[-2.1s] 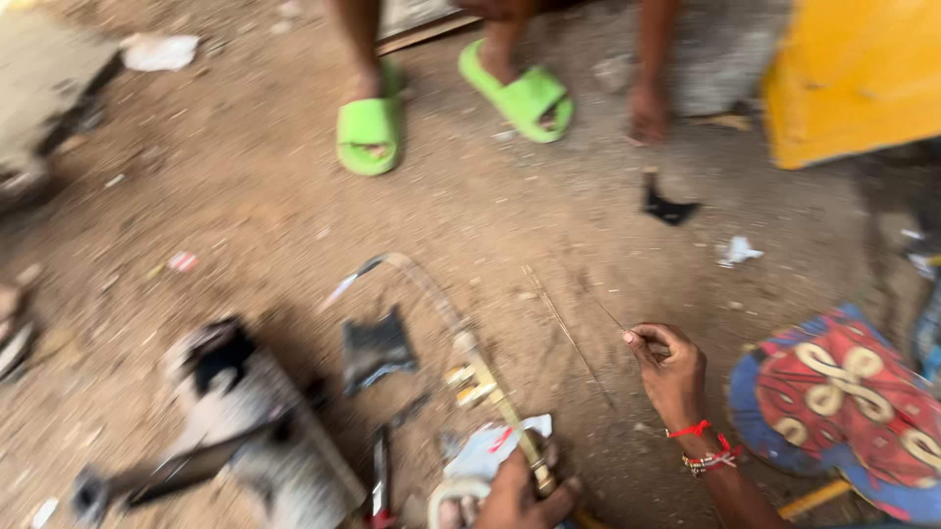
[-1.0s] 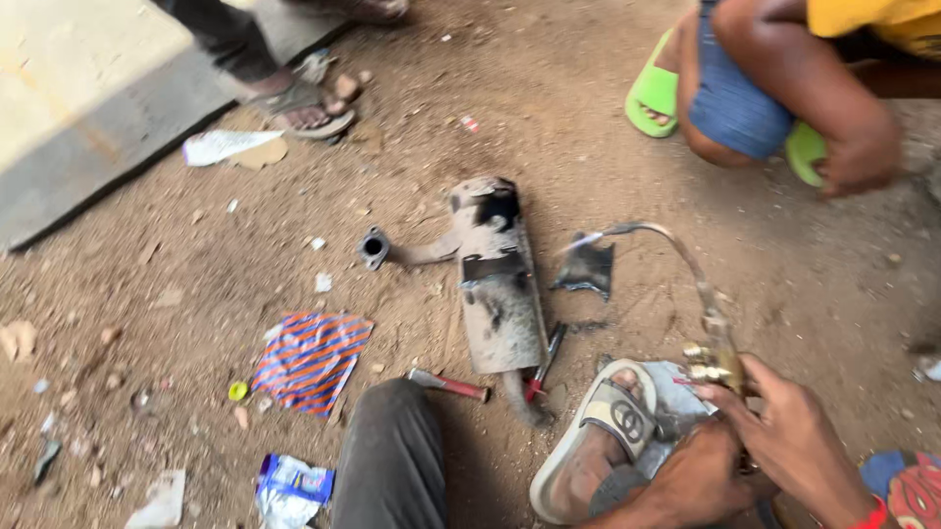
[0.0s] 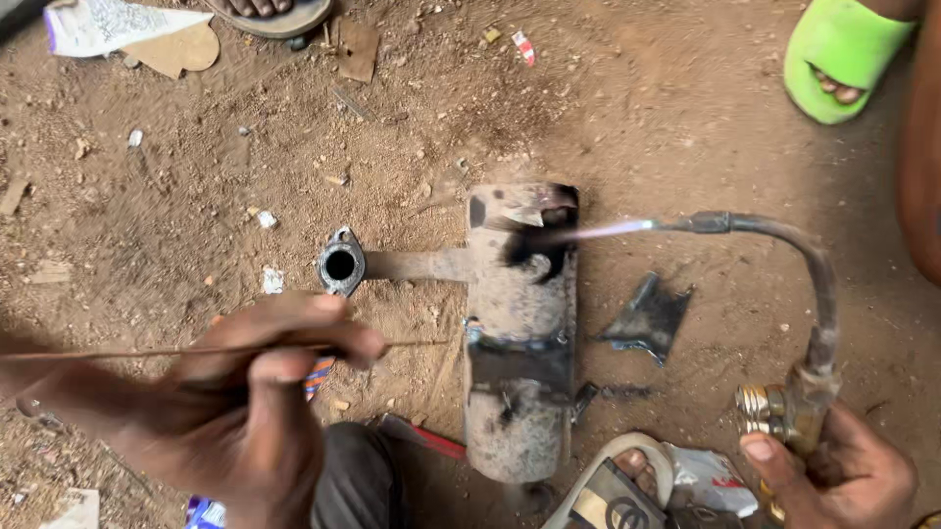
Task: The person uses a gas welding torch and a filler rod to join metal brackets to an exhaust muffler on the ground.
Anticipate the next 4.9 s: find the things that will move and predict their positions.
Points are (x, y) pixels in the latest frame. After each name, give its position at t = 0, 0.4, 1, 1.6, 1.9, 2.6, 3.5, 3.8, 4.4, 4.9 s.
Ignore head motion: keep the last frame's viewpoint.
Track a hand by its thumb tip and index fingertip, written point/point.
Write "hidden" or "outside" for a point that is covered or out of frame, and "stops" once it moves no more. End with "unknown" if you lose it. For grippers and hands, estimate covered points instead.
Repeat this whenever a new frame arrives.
brass gas welding torch: (813, 379) (724, 399) (687, 433) (671, 440) (669, 437) (668, 435) (667, 433) stops
thin metal filler rod: (221, 350) (346, 255) (353, 267) (395, 265) (406, 262) (413, 257) stops
left hand: (246, 382)/(122, 363) (367, 246)/(385, 242) (432, 266)/(412, 257) (455, 274)/(436, 258) (457, 273)/(441, 257) (455, 270)/(438, 251) stops
right hand: (757, 439)/(773, 409) (689, 450)/(696, 433) (667, 485)/(671, 466) (661, 478)/(656, 462) (657, 478)/(658, 463) (659, 484)/(658, 463) (662, 482)/(658, 464) stops

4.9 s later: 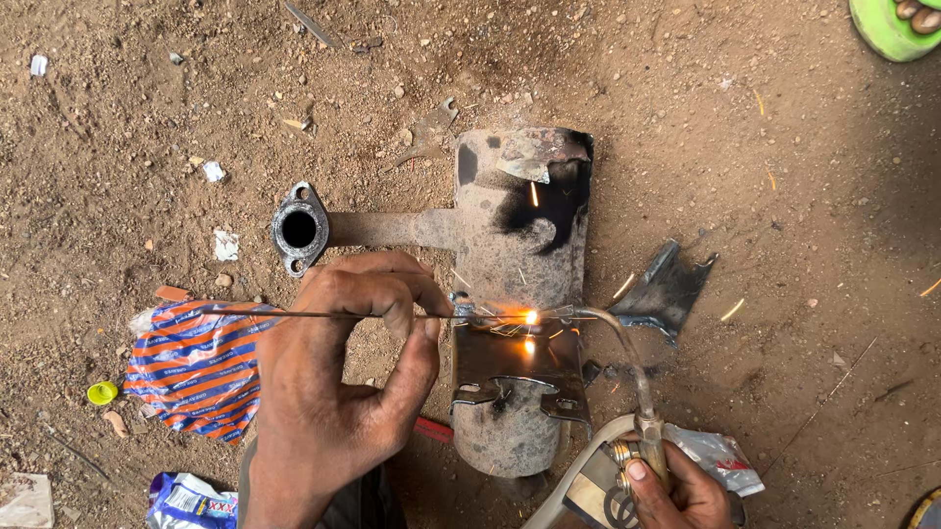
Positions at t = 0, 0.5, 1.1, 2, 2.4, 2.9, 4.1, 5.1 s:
brass gas welding torch: (647, 413) (649, 412) (649, 412) (658, 429) (656, 426) stops
left hand: (425, 321)/(401, 308) (427, 317)/(401, 301) (429, 320)/(402, 309) (401, 321)/(386, 327) (397, 312)/(380, 313) (397, 314)/(379, 317) stops
right hand: (636, 467)/(632, 440) (640, 465)/(635, 438) (637, 466)/(637, 441) (644, 471)/(639, 448) (644, 469)/(636, 446) (648, 471)/(643, 446) stops

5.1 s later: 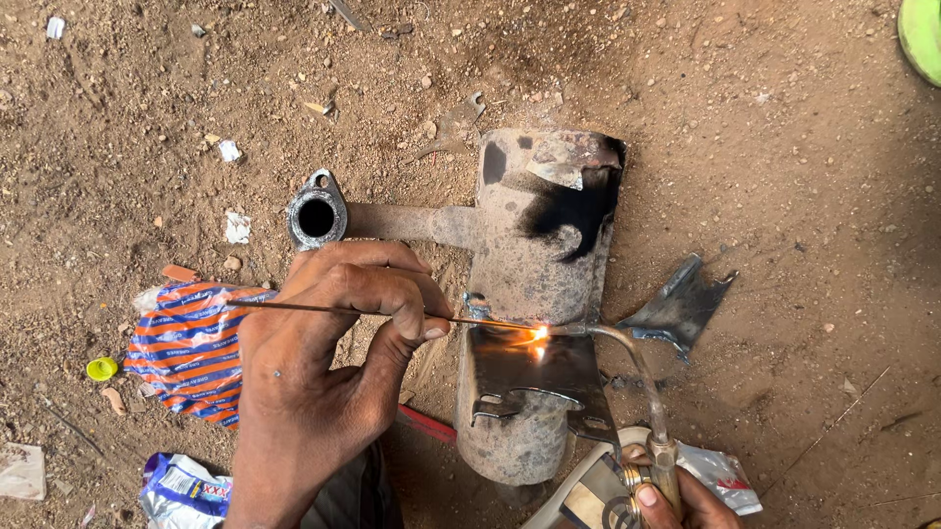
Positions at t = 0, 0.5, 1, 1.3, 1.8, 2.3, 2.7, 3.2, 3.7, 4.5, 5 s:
brass gas welding torch: (660, 436) (664, 439) (669, 439) (666, 438) (669, 440) (668, 439) (671, 451) (677, 430) (679, 450) (693, 432) (693, 437)
thin metal filler rod: (382, 314) (377, 314) (348, 314) (380, 321) (391, 318) (389, 317) (395, 328) (394, 309) (392, 328) (387, 300) (385, 305)
left hand: (419, 315)/(405, 318) (420, 309)/(408, 315) (401, 317)/(349, 307) (420, 321)/(378, 317) (427, 322)/(368, 306) (423, 323)/(365, 312) (422, 327)/(367, 316) (415, 320)/(356, 304) (414, 328)/(356, 304) (415, 308)/(358, 289) (412, 306)/(355, 290)
right hand: (645, 482)/(643, 458) (648, 483)/(649, 459) (654, 483)/(653, 460) (652, 483)/(652, 457) (650, 485)/(644, 467) (651, 480)/(644, 459) (646, 471)/(639, 454) (652, 470)/(646, 456) (654, 474)/(649, 462) (676, 479)/(670, 463) (677, 493)/(668, 466)

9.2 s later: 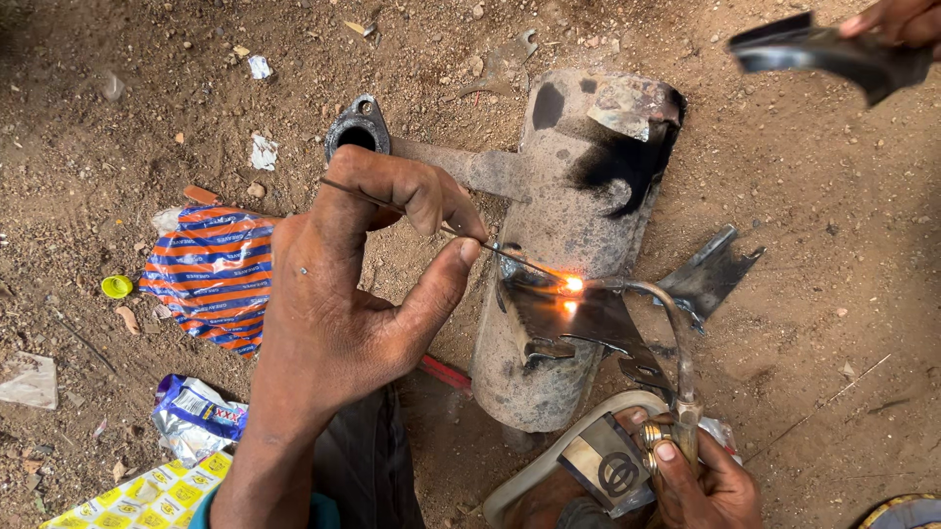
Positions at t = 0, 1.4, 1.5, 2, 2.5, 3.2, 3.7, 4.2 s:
left hand: (468, 239)/(427, 218) (450, 242)/(404, 214) (453, 238)/(406, 214) (455, 236)/(406, 218) (452, 235)/(403, 216) (456, 238)/(415, 212) (459, 239)/(413, 216) (455, 235)/(406, 217)

